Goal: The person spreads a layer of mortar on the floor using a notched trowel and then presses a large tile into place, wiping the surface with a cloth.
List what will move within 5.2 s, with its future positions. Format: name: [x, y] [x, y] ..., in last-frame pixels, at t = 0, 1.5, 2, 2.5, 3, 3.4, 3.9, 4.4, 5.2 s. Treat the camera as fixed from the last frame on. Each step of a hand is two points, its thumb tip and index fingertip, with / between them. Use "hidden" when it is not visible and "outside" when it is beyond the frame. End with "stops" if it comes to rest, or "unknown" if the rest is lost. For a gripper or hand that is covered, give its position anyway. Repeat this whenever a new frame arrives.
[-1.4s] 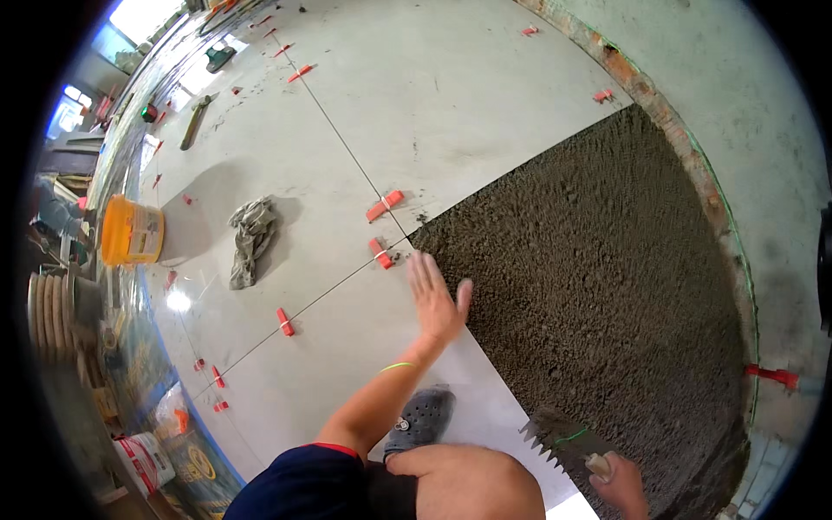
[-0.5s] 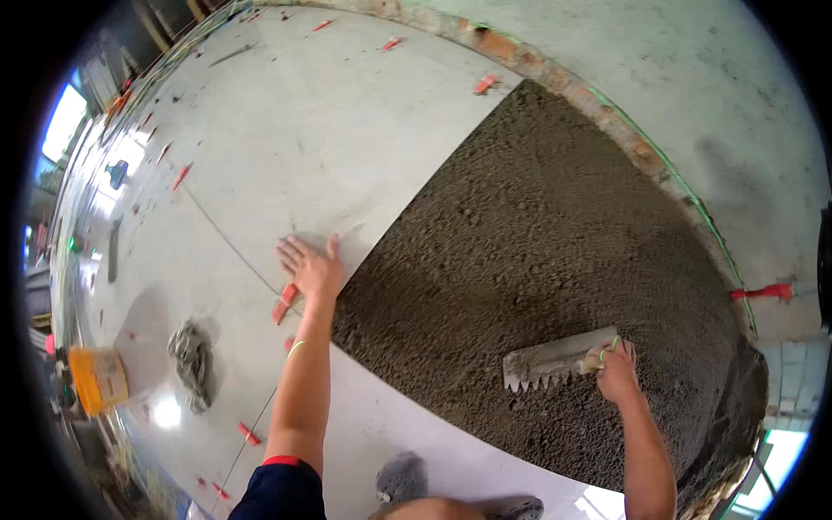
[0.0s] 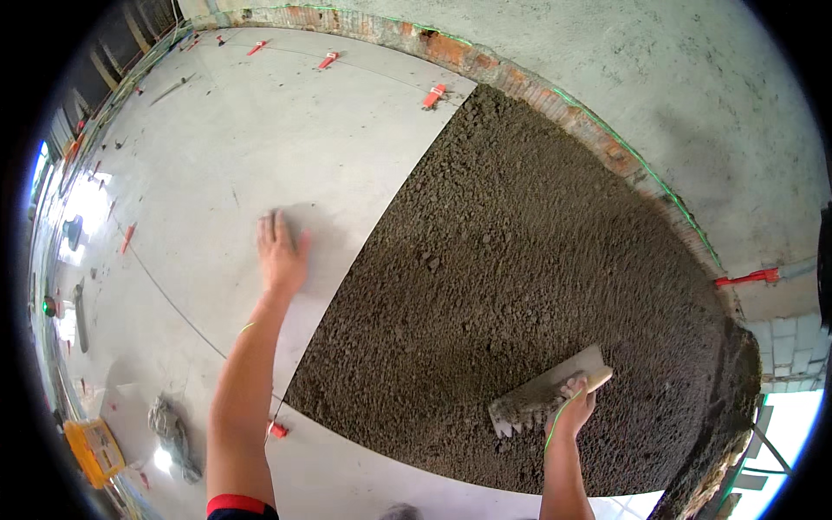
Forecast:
notched steel trowel with wooden handle: [550, 391] [489, 147] [461, 190] [396, 257] [425, 271] [376, 331] [346, 342] [347, 344] [340, 360]
left hand: [307, 232]/[279, 212] [301, 234]/[279, 203] [297, 230]/[279, 200] [296, 215]/[281, 193] [287, 260]/[271, 236] [284, 264]/[267, 237] [286, 285]/[268, 254] [285, 283]/[267, 254] [281, 280]/[262, 256]
right hand: [585, 376]/[583, 376] [491, 102]/[506, 114] [469, 141]/[475, 149] [390, 207]/[414, 214] [426, 209]/[430, 220] [394, 261]/[393, 273] [343, 284]/[356, 289] [346, 286]/[362, 287] [344, 307]/[355, 315]

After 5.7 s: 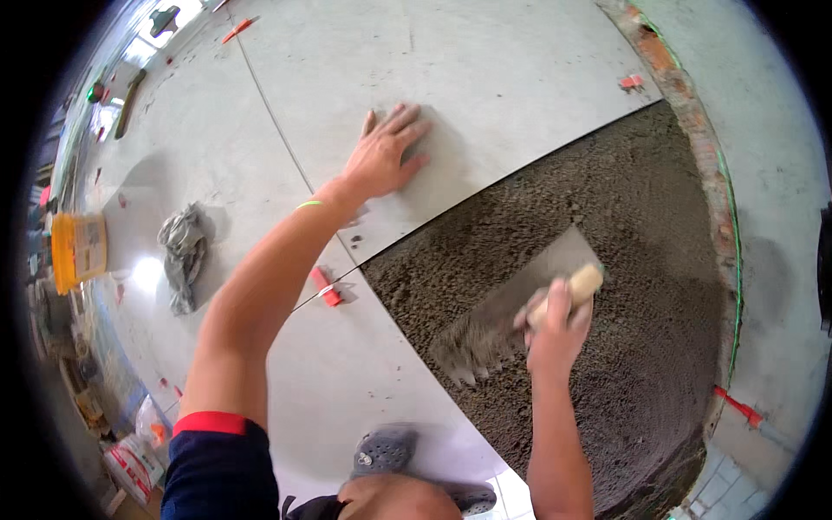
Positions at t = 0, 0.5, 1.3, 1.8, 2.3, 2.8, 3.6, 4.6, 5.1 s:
notched steel trowel with wooden handle: [514, 309] [481, 421] [445, 438] [441, 437] [442, 435] [450, 434] [455, 446] stops
left hand: [417, 151]/[424, 117] [428, 201]/[465, 179] [466, 200]/[457, 148] [445, 197]/[444, 147] [507, 162]/[490, 108] [544, 166]/[514, 96] [565, 141]/[535, 78] [512, 129]/[514, 100] [515, 134]/[513, 100]
right hand: [561, 281]/[558, 281] [467, 426]/[487, 407] [428, 458]/[446, 442] [423, 456]/[443, 438] [427, 445]/[438, 433] [439, 442]/[452, 428] [428, 441]/[434, 437] [593, 246]/[592, 232] [598, 128]/[608, 141]

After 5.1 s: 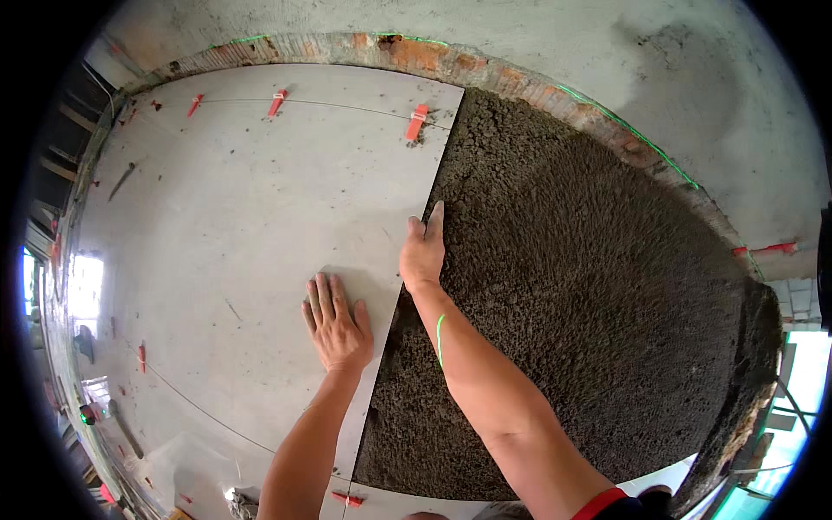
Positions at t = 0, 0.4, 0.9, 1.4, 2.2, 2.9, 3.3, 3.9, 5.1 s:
left hand: [357, 304]/[331, 276] [356, 300]/[326, 273] [379, 287]/[345, 258] [382, 287]/[348, 258] [370, 269]/[346, 240] [331, 313]/[326, 285] [309, 350]/[286, 325] [310, 350]/[289, 324] [315, 336]/[292, 314]
right hand: [416, 218]/[441, 205] [416, 187]/[447, 178] [435, 164]/[451, 160] [451, 146]/[455, 140] [423, 230]/[415, 226] [416, 292]/[405, 286] [404, 293]/[393, 296] [398, 324]/[399, 309] [366, 409]/[388, 381]

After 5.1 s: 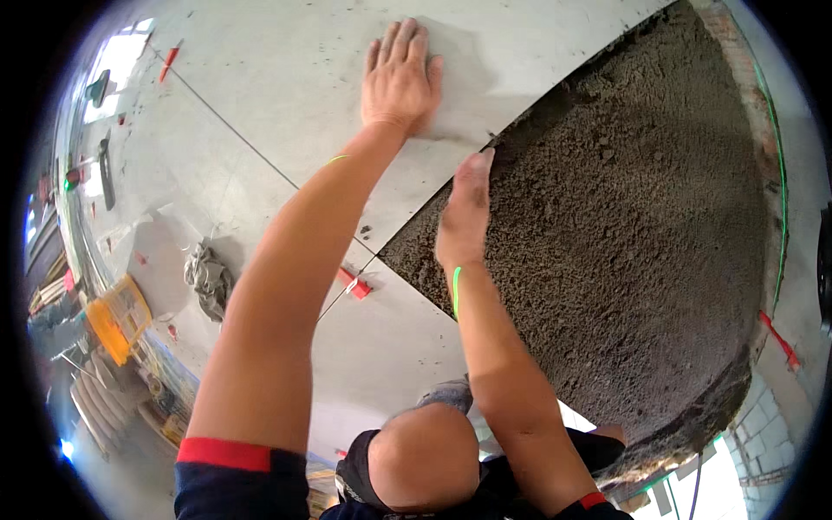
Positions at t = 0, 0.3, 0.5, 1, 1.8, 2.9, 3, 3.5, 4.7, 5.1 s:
notched steel trowel with wooden handle: [502, 395] [502, 395] [502, 395] [502, 395] [502, 395] [614, 454] [622, 461] [611, 456] hidden [650, 421]
left hand: [437, 61]/[420, 30] [422, 76]/[410, 62] [314, 188]/[300, 162] [321, 230]/[292, 202] [464, 144]/[428, 98] [559, 423]/[555, 390] [560, 418]/[555, 388] [537, 391]/[528, 371] [388, 352]/[361, 330] [367, 319]/[333, 290]
right hand: [475, 155]/[489, 153] [395, 245]/[422, 160] [396, 244]/[399, 159] [398, 241]/[402, 160] [637, 462]/[649, 449] [603, 446]/[596, 445] [610, 452]/[605, 450] [607, 449]/[605, 447] [644, 455]/[645, 450] [640, 430]/[646, 423]

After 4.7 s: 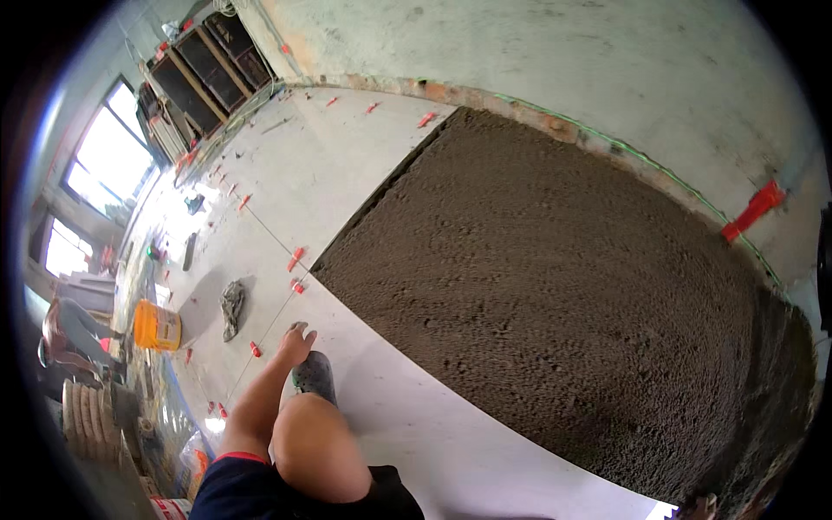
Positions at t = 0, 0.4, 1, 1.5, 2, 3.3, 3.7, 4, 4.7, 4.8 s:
notched steel trowel with wooden handle: hidden [571, 363] [370, 228] [385, 241] [388, 228] [417, 198] [361, 236] [365, 252] [323, 276] [319, 274]
left hand: [319, 331]/[309, 321] [320, 332]/[304, 306] [321, 339]/[309, 314] [317, 257]/[314, 245] [367, 206]/[360, 192] [373, 196]/[370, 181] [371, 202]/[379, 189] [357, 235]/[368, 221] [296, 255]/[298, 247] [290, 251]/[294, 245]
right hand: [701, 502]/[703, 498] [570, 385]/[581, 381] [373, 225]/[387, 230] [396, 266]/[413, 262] [407, 237]/[417, 240] [429, 205]/[436, 206] [375, 262]/[389, 259] [385, 274]/[396, 270] [344, 300]/[355, 294] [337, 300]/[346, 295]

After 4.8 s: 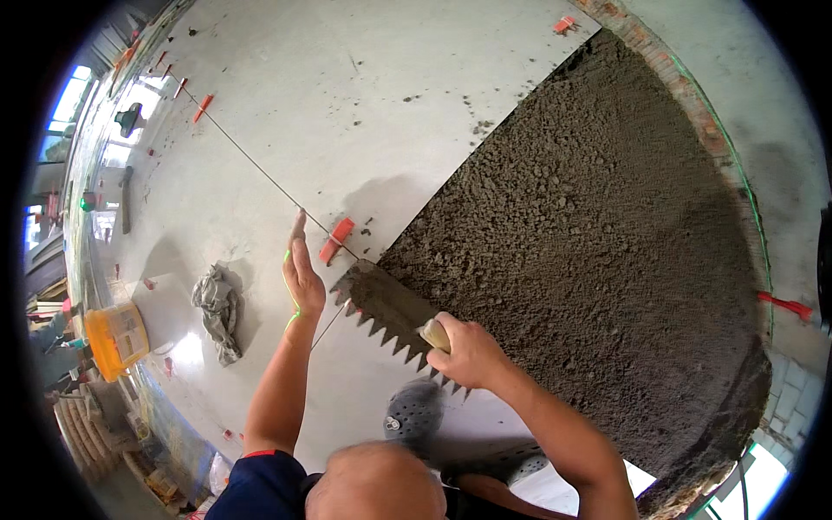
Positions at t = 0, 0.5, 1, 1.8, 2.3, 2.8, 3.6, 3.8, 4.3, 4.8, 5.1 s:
notched steel trowel with wooden handle: [400, 318] [444, 257] [473, 260] [493, 228] [521, 169] [563, 125] [614, 148] [621, 110] [637, 90] [592, 125] [541, 98]
left hand: [301, 241]/[299, 215] [339, 223]/[342, 199] [344, 157]/[330, 140] [454, 85]/[439, 65] [435, 89]/[427, 70] [433, 91]/[426, 72] stops
right hand: [435, 351]/[437, 330] [472, 282]/[467, 272] [513, 282]/[512, 266] [540, 257]/[533, 244] [567, 178]/[561, 174] [596, 140]/[594, 141] [633, 186]/[637, 171] [638, 147]/[646, 134] [646, 97]/[658, 96] [618, 141]/[623, 130] [568, 117]/[575, 105]

